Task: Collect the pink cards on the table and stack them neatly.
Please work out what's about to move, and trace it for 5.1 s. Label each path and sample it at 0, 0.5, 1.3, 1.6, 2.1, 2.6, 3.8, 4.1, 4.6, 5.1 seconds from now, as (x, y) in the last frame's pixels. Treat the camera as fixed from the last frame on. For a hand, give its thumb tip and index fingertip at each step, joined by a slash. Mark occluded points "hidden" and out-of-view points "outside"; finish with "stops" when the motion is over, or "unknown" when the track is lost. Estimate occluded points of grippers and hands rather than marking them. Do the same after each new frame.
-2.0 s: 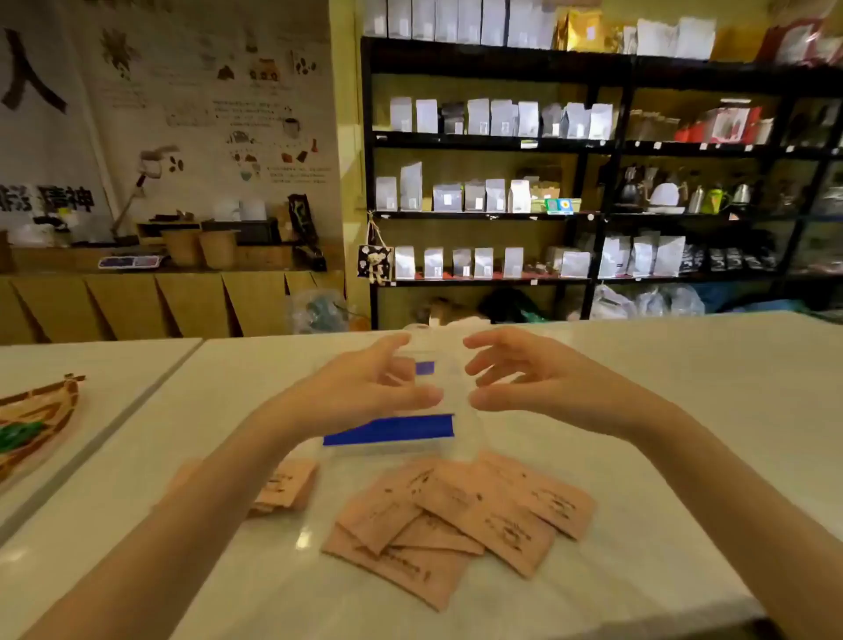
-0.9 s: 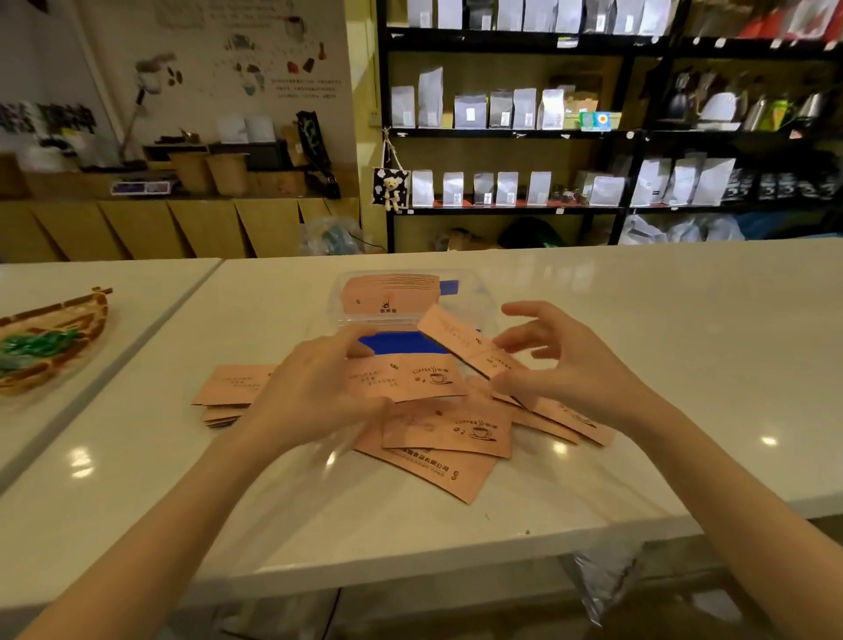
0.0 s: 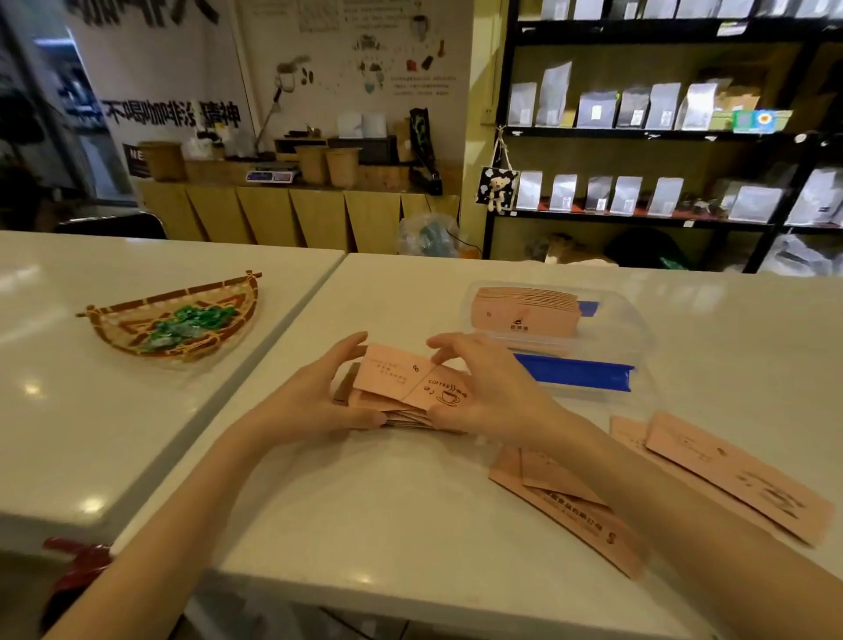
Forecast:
pink card with cup logo: (416, 380) (392, 380) (392, 380) (392, 380) hidden hidden hidden hidden hidden hidden
pink card with cup logo: (561, 476) (561, 476) (572, 464) (573, 449) (472, 370) (407, 386) hidden hidden hidden hidden
pink card with cup logo: (738, 475) (738, 475) (729, 472) (739, 444) (571, 338) (423, 348) (442, 398) (442, 398) (442, 398) hidden
pink card with black text line: (569, 515) (569, 515) (569, 515) (569, 515) (569, 515) (569, 515) (569, 515) (575, 499) (587, 465) (443, 362)
pink card with cup logo: (665, 465) (665, 465) (665, 465) (665, 465) (665, 465) (665, 465) (665, 465) (696, 471) (688, 412) (520, 309)
left hand: (392, 416)/(375, 327) (558, 445)/(560, 337) (591, 497)/(595, 390) (591, 479)/(603, 367) (479, 398)/(466, 295) (404, 400)/(390, 318) (576, 531)/(609, 421) (559, 520)/(586, 438) (588, 483)/(597, 371) (448, 382)/(434, 285)
right hand: (421, 407)/(417, 338) (561, 407)/(554, 338) (713, 496)/(723, 409) (717, 458)/(732, 374) (556, 347)/(575, 283) (417, 372)/(425, 312) (640, 466)/(638, 396) (674, 491)/(669, 428) (665, 414)/(673, 355) (512, 322)/(522, 272)

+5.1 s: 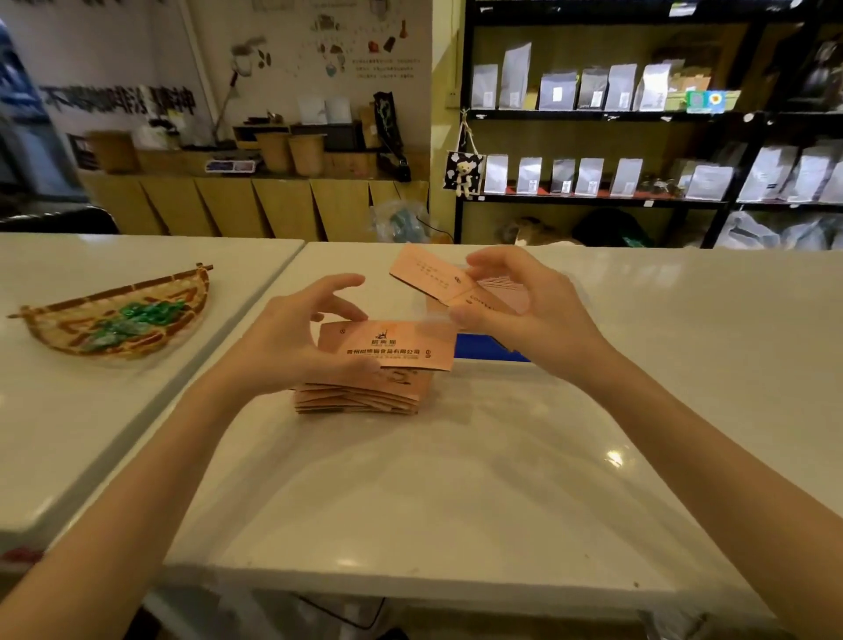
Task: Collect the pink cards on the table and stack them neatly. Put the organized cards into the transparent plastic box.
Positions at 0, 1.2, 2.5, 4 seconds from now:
pink card with cup logo: (452, 288) (355, 364) hidden hidden
stack of pink cards: (362, 388) (359, 383) (471, 388) (477, 393)
left hand: (390, 363)/(375, 268) (342, 365)/(347, 344) (450, 409)/(460, 351) (462, 427)/(450, 360)
right hand: (448, 302)/(460, 252) (358, 355)/(353, 331) (480, 414)/(478, 353) (478, 434)/(478, 368)

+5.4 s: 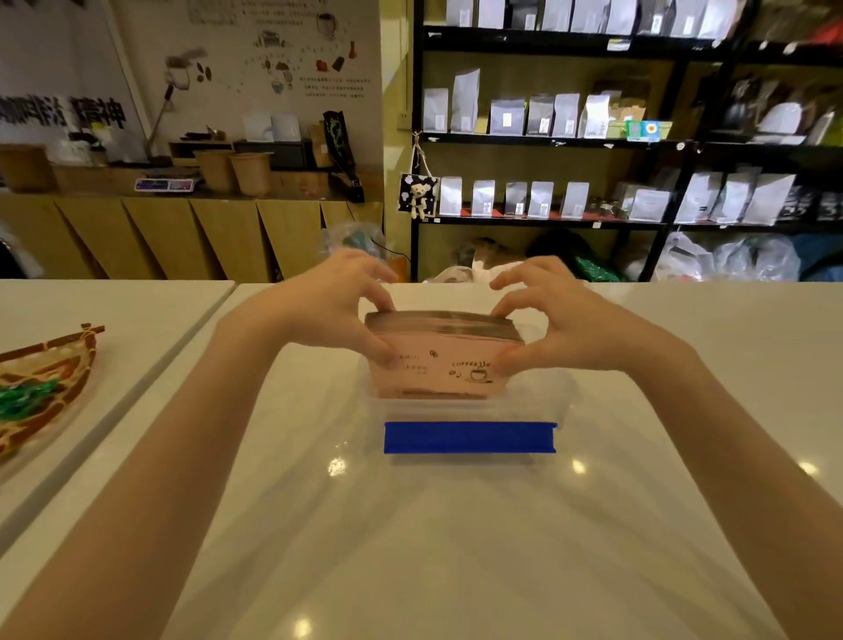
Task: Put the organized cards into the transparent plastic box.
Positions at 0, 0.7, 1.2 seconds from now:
stack of pink cards: (441, 355) (439, 377) (434, 381)
left hand: (400, 356)/(403, 319) (400, 392)/(398, 359) (395, 374)/(393, 348)
right hand: (485, 365)/(480, 325) (466, 393)/(461, 356) (461, 377)/(461, 353)

